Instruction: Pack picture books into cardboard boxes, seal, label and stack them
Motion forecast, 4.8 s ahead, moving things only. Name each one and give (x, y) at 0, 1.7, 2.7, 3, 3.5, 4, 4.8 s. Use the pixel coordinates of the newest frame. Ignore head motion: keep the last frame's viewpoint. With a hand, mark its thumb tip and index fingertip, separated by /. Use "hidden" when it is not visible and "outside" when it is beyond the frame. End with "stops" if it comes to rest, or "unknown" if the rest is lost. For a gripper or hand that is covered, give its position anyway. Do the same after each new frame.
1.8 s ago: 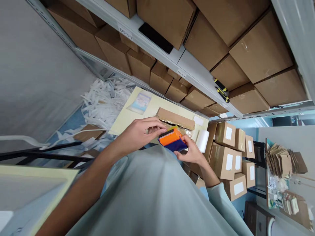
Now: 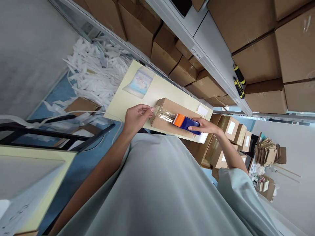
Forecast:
orange and blue tape dispenser: (187, 124) (216, 133) (220, 93) (224, 56) (223, 62) stops
cardboard box with white label: (172, 117) (177, 119) (186, 126) (186, 126) (186, 126) (184, 122) (184, 123)
left hand: (154, 109)/(151, 110) (162, 111)/(159, 114) (220, 101)/(225, 97) (221, 76)/(229, 67) (191, 98)/(192, 87) (171, 118)/(160, 106) (173, 113)/(162, 101)
right hand: (188, 130)/(190, 129) (216, 138)/(217, 138) (222, 102)/(222, 98) (225, 71)/(226, 65) (226, 79)/(233, 68) (192, 125)/(198, 122) (194, 122)/(202, 120)

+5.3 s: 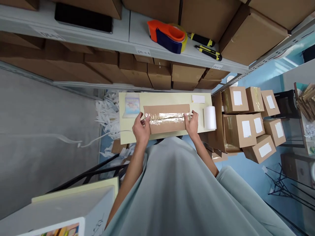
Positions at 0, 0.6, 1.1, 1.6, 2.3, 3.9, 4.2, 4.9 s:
cardboard box with white label: (167, 119) (165, 102) (165, 113) (162, 106) (162, 117) (158, 116) (159, 116) (161, 115)
plastic-wrapped picture book: (132, 106) (132, 106) (132, 106) (132, 106) (132, 106) hidden hidden (151, 115)
left hand: (148, 117)/(144, 113) (145, 119)/(143, 114) (149, 120)/(143, 114) (127, 110)/(137, 111) (140, 119)/(136, 112) unknown
right hand: (185, 113)/(190, 110) (187, 116)/(189, 113) (179, 120)/(182, 116) (186, 114)/(185, 111) (179, 117)/(183, 110) (159, 119)/(160, 115) (168, 119)/(170, 116) (161, 115)/(152, 111)

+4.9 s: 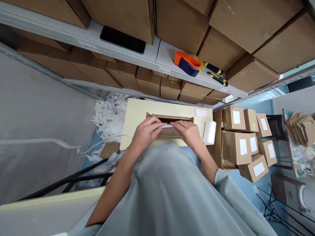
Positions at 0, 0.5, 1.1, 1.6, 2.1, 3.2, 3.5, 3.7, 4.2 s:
cardboard box with white label: (169, 125) (169, 125) (169, 128) (171, 128) (171, 125) (170, 129) (169, 128) (164, 125) (162, 127)
plastic-wrapped picture book: (166, 127) (174, 131) (173, 131) (173, 131) (173, 131) hidden hidden hidden hidden
left hand: (162, 126)/(167, 124) (166, 130)/(172, 128) (155, 135)/(144, 125) (166, 141)/(161, 132) (165, 129)/(154, 118) (162, 126)/(158, 123) (156, 123)/(155, 123) (149, 123)/(149, 121) (146, 124)/(148, 121)
right hand: (175, 127)/(168, 123) (180, 130)/(176, 127) (186, 126)/(183, 120) (185, 121)/(182, 115) (186, 126)/(184, 116) (183, 129)/(183, 129) (182, 127)/(183, 127) (180, 124)/(179, 123) (178, 123)/(179, 123)

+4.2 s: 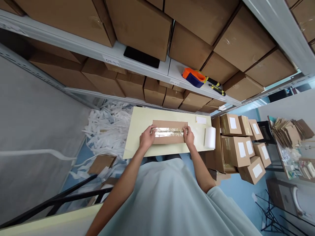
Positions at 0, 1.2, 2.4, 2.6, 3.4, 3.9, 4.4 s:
orange and blue tape dispenser: (194, 77) (191, 76) (175, 132) (171, 137) (178, 131) (182, 128) (177, 130)
left hand: (155, 130)/(156, 128) (191, 82)/(194, 80) (161, 134)/(161, 128) (162, 127)/(162, 126) (155, 136)/(154, 139) (149, 129)/(149, 133) (147, 130)/(146, 133)
right hand: (184, 128)/(184, 129) (190, 83)/(193, 77) (168, 142)/(169, 134) (168, 148)/(168, 138) unknown

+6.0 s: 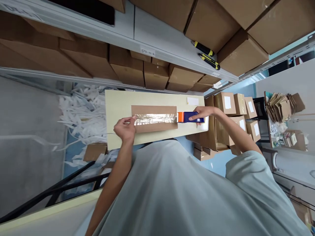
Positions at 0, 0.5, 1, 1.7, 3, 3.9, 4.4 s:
orange and blue tape dispenser: (190, 117) (196, 116) (187, 117) (174, 27) (175, 40) stops
cardboard box with white label: (154, 119) (156, 117) (159, 117) (164, 116) (156, 118) (148, 104) (141, 116)
right hand: (189, 122)/(194, 123) (192, 121)/(199, 120) (184, 121)/(186, 120) (178, 43)/(176, 37) (175, 115)/(174, 111) (169, 119)/(169, 119) (169, 123)/(166, 122)

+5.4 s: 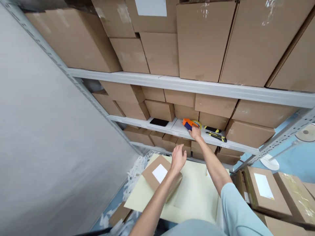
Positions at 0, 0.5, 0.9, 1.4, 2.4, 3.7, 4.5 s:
orange and blue tape dispenser: (190, 125) (188, 166) (179, 179) (173, 198) (197, 204) (195, 200) (181, 208)
cardboard box with white label: (160, 176) (160, 176) (160, 176) (160, 176) (160, 176) (161, 174) (167, 174)
left hand: (184, 151)/(184, 145) (183, 179)/(183, 175) (171, 193)/(172, 185) (168, 192)/(170, 194) (155, 213)/(156, 212) (167, 187)/(165, 189) (174, 181)/(163, 176)
right hand: (189, 130)/(190, 127) (185, 175)/(183, 171) (172, 193)/(172, 184) (174, 218)/(173, 200) (200, 214)/(205, 206) (194, 208)/(198, 198) (177, 223)/(182, 212)

